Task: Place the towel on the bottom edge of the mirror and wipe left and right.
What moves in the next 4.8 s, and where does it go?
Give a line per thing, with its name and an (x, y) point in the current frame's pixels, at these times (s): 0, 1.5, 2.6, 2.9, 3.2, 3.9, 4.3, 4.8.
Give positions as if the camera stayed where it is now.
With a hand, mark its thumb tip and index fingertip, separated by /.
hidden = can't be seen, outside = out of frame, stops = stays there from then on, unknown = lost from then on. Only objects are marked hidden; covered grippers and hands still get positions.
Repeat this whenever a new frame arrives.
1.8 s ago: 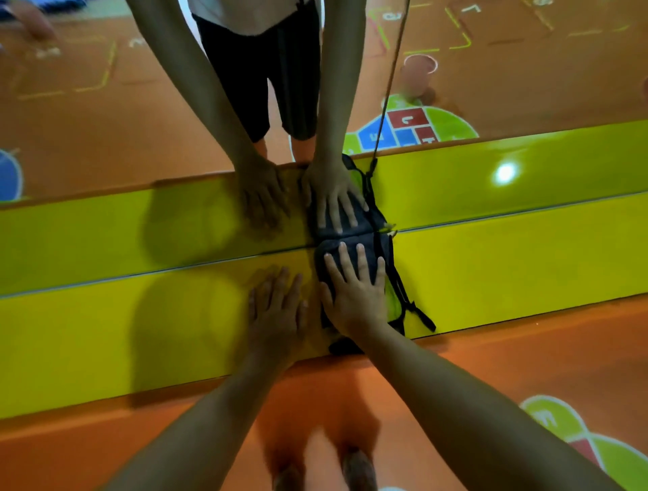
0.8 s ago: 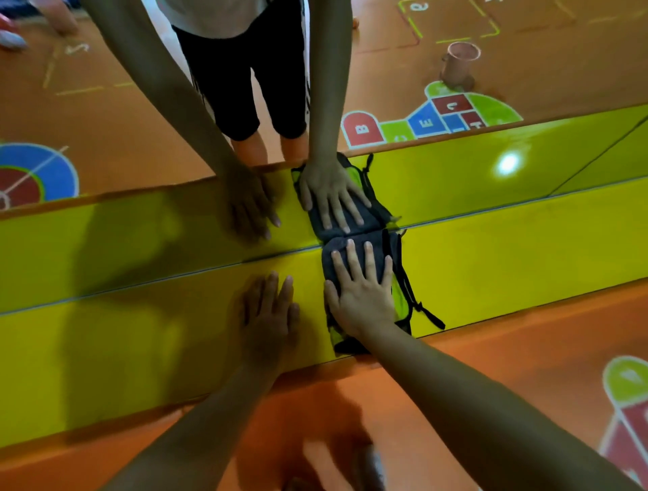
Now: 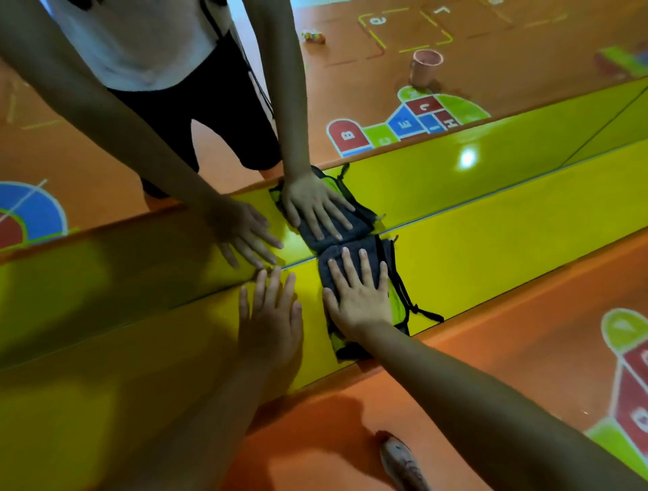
gray and lime-green towel: (363, 296) outside outside outside outside outside outside outside
left hand: (295, 303)/(289, 277) outside outside outside outside outside outside outside
right hand: (326, 286)/(334, 255) outside outside outside outside outside outside outside

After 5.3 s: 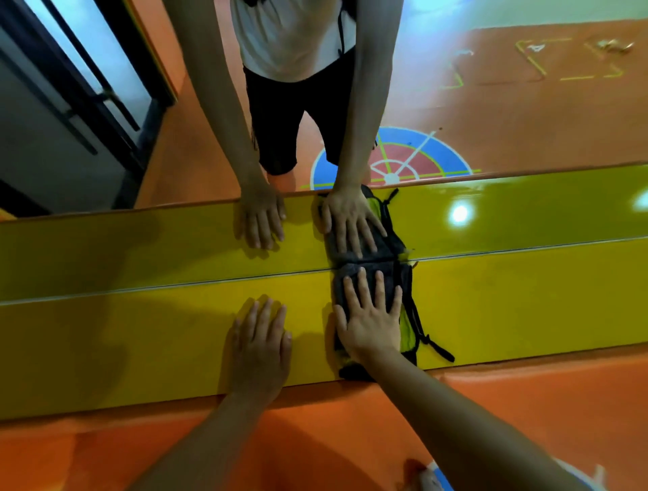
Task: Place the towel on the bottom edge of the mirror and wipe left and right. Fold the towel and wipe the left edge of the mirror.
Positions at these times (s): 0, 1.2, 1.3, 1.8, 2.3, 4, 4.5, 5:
gray and lime-green towel: (375, 319) (200, 337) (158, 343) (33, 356) outside hidden outside outside
left hand: (285, 333)/(280, 309) (103, 348)/(114, 323) (66, 355)/(79, 329) outside outside unknown
right hand: (338, 303)/(350, 273) (164, 323)/(192, 291) (122, 328)/(153, 295) outside/(38, 306) outside unknown

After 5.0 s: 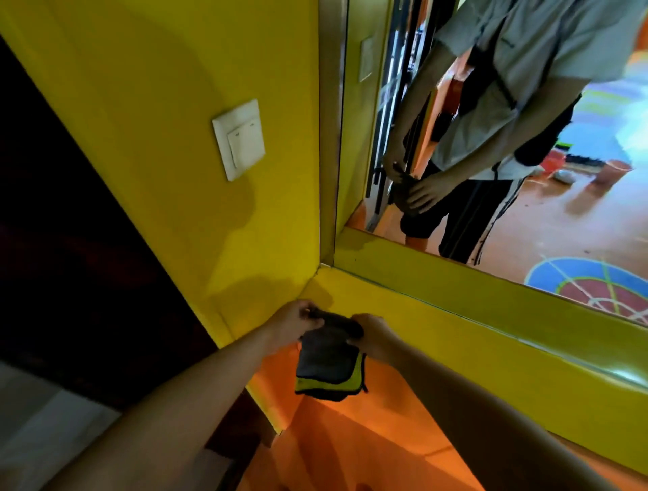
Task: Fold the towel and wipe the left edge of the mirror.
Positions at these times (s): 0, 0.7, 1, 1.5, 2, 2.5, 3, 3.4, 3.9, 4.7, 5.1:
gray and lime-green towel: (330, 356) (339, 252) (347, 196) (356, 148) (340, 59) outside outside hidden hidden outside outside
left hand: (321, 324)/(320, 315) (321, 221)/(333, 216) (339, 127)/(353, 105) (337, 77)/(335, 52) outside outside outside outside unknown
right hand: (347, 339)/(350, 330) (377, 228)/(363, 228) (375, 146)/(361, 144) (362, 78)/(363, 58) outside outside unknown

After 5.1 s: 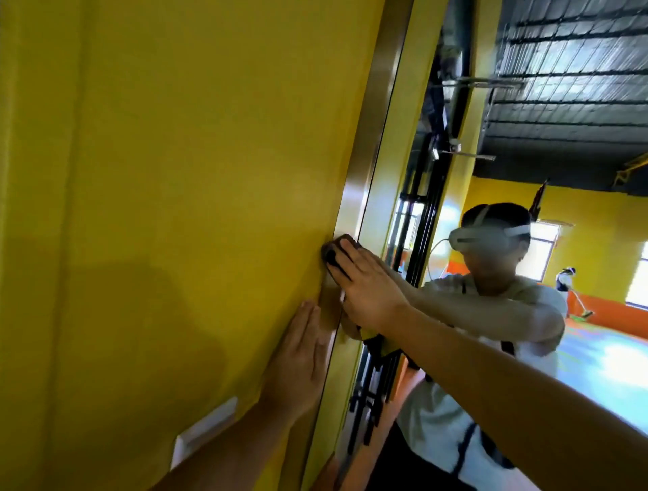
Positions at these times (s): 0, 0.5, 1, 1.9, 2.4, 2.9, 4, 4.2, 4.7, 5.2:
gray and lime-green towel: (361, 300) (327, 403) outside outside outside outside outside outside outside outside
left hand: (322, 335)/(315, 304) (299, 448)/(296, 415) outside outside unknown
right hand: (347, 297)/(334, 263) (320, 417)/(303, 391) outside outside outside outside outside outside outside outside

